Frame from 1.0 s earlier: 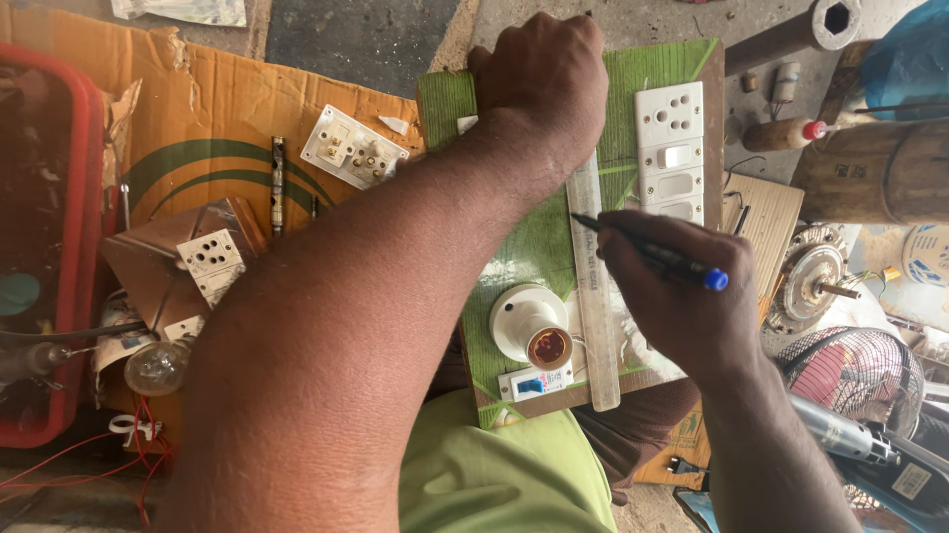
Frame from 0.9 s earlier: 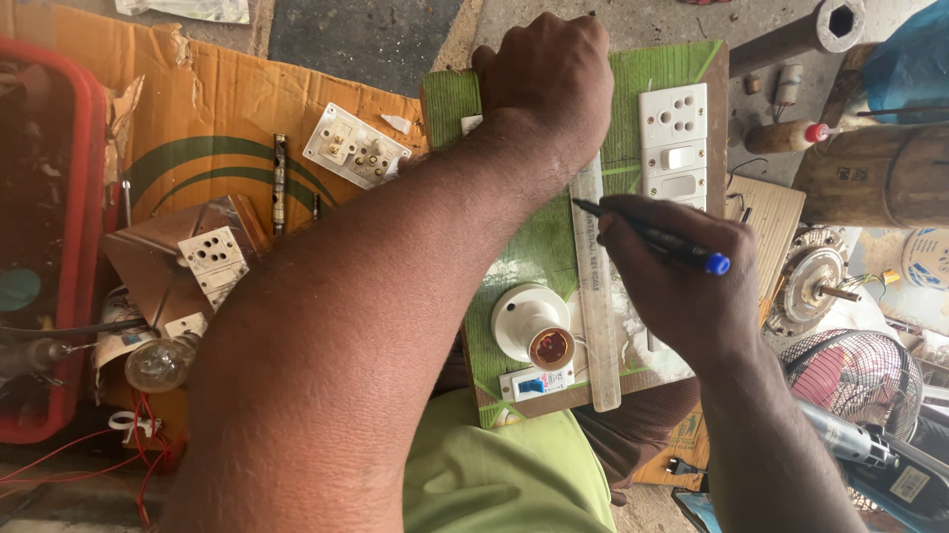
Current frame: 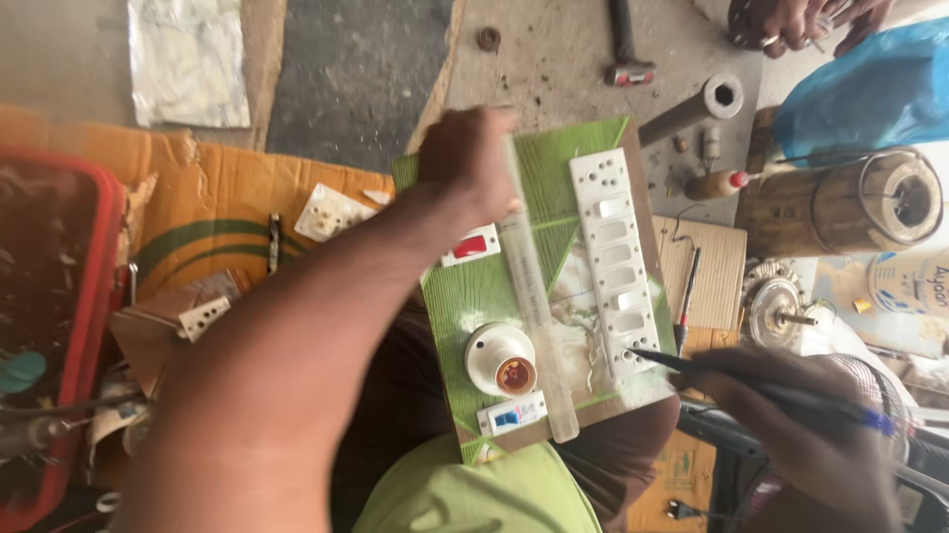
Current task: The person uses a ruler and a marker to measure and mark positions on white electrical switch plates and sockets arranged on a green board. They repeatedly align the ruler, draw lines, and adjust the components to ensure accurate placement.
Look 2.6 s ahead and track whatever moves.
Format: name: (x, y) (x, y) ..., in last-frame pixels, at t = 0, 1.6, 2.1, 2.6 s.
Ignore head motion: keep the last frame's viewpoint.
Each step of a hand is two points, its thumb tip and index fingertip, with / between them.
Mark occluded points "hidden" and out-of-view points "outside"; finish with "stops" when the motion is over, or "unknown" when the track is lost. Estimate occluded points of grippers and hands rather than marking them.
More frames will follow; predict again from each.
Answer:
clear plastic ruler: (537, 290) (374, 106) stops
black marker with blue end: (764, 389) hidden (597, 373) (591, 380)
green board with white switches: (540, 289) hidden (435, 279) (435, 279)
right hand: (716, 434)/(717, 378) (713, 376)/(724, 354) (606, 395)/(611, 382) (600, 400)/(602, 387)

